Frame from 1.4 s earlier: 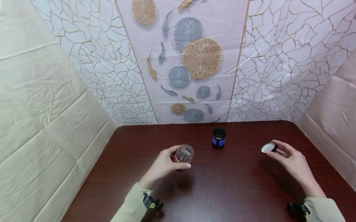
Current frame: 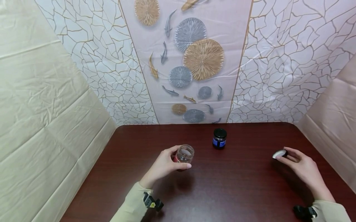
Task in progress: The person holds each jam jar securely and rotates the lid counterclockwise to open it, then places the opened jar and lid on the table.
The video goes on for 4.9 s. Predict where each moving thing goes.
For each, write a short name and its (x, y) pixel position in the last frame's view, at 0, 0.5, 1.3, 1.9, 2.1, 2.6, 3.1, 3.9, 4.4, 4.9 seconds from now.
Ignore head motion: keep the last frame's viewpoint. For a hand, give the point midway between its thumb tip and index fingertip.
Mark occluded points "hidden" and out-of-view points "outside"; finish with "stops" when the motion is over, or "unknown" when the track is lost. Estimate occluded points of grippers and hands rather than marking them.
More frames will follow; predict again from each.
black lid with white inside: (279, 154) (281, 158) (278, 159) (270, 162) (269, 164) (265, 166) (263, 167) (264, 167) (271, 165) (273, 165)
right hand: (282, 152) (282, 154) (280, 155) (280, 156) (279, 157) (269, 160) (262, 164) (263, 165) (271, 163) (273, 163)

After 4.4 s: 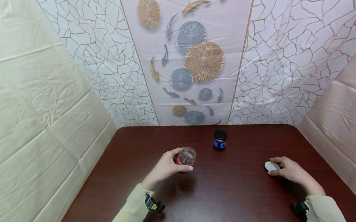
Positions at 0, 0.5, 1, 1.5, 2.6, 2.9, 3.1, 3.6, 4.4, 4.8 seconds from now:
clear glass jar with red label: (185, 159) (185, 159) (181, 155) (171, 146) (144, 133) (137, 131) (132, 130) (124, 134) (123, 141) (123, 145)
left hand: (194, 158) (194, 157) (190, 154) (180, 145) (154, 132) (147, 130) (142, 129) (133, 132) (131, 139) (131, 142)

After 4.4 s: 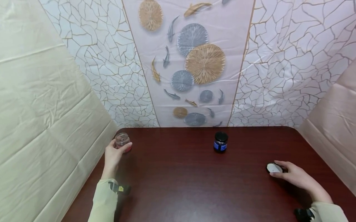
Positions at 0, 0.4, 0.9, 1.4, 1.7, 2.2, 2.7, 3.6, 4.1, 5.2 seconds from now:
clear glass jar with red label: (123, 142) (123, 146) (124, 149) (125, 151) (125, 152) stops
left hand: (132, 140) (131, 143) (132, 146) (133, 149) (133, 150) (132, 150) (131, 150) (118, 137) (122, 134) (164, 139)
right hand: (275, 165) (276, 165) (275, 166) (276, 165) (276, 166) (275, 167) (275, 167) (278, 164) (286, 149) (268, 142)

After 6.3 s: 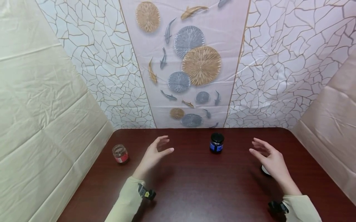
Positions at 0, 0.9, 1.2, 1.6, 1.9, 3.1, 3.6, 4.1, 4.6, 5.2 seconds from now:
blue-label jam jar with black lid: (217, 143) (217, 143) (217, 143) (217, 143) (217, 143) (217, 143) (217, 143) (216, 143) (217, 132) (217, 114)
left hand: (175, 142) (193, 135) (198, 134) (207, 136) (213, 138) (223, 143) (223, 143) (223, 143) (223, 133) (225, 115)

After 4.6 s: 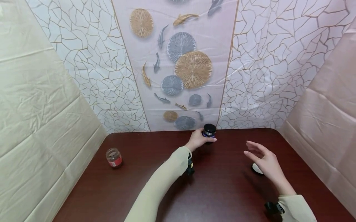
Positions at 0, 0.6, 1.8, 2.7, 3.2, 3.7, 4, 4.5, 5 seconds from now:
blue-label jam jar with black lid: (209, 133) (209, 115) (216, 117) (213, 135) (207, 149) (209, 156) (210, 158) (212, 162) (212, 163)
left hand: (215, 134) (217, 117) (224, 120) (221, 138) (215, 152) (216, 159) (218, 162) (219, 165) (220, 166)
right hand: (248, 146) (248, 146) (244, 147) (243, 148) (242, 149) (238, 149) (232, 148) (222, 151) (215, 155)

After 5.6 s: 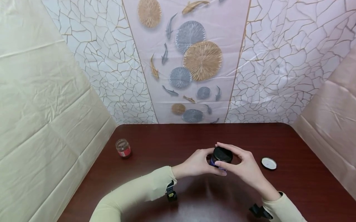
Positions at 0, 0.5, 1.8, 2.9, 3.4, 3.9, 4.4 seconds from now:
blue-label jam jar with black lid: (221, 159) (221, 158) (215, 152) (212, 166) (210, 157) (211, 161) (210, 158)
left hand: (228, 164) (228, 162) (221, 156) (220, 170) (217, 160) (219, 165) (217, 163)
right hand: (220, 152) (221, 152) (214, 144) (210, 157) (206, 151) (207, 155) (210, 154)

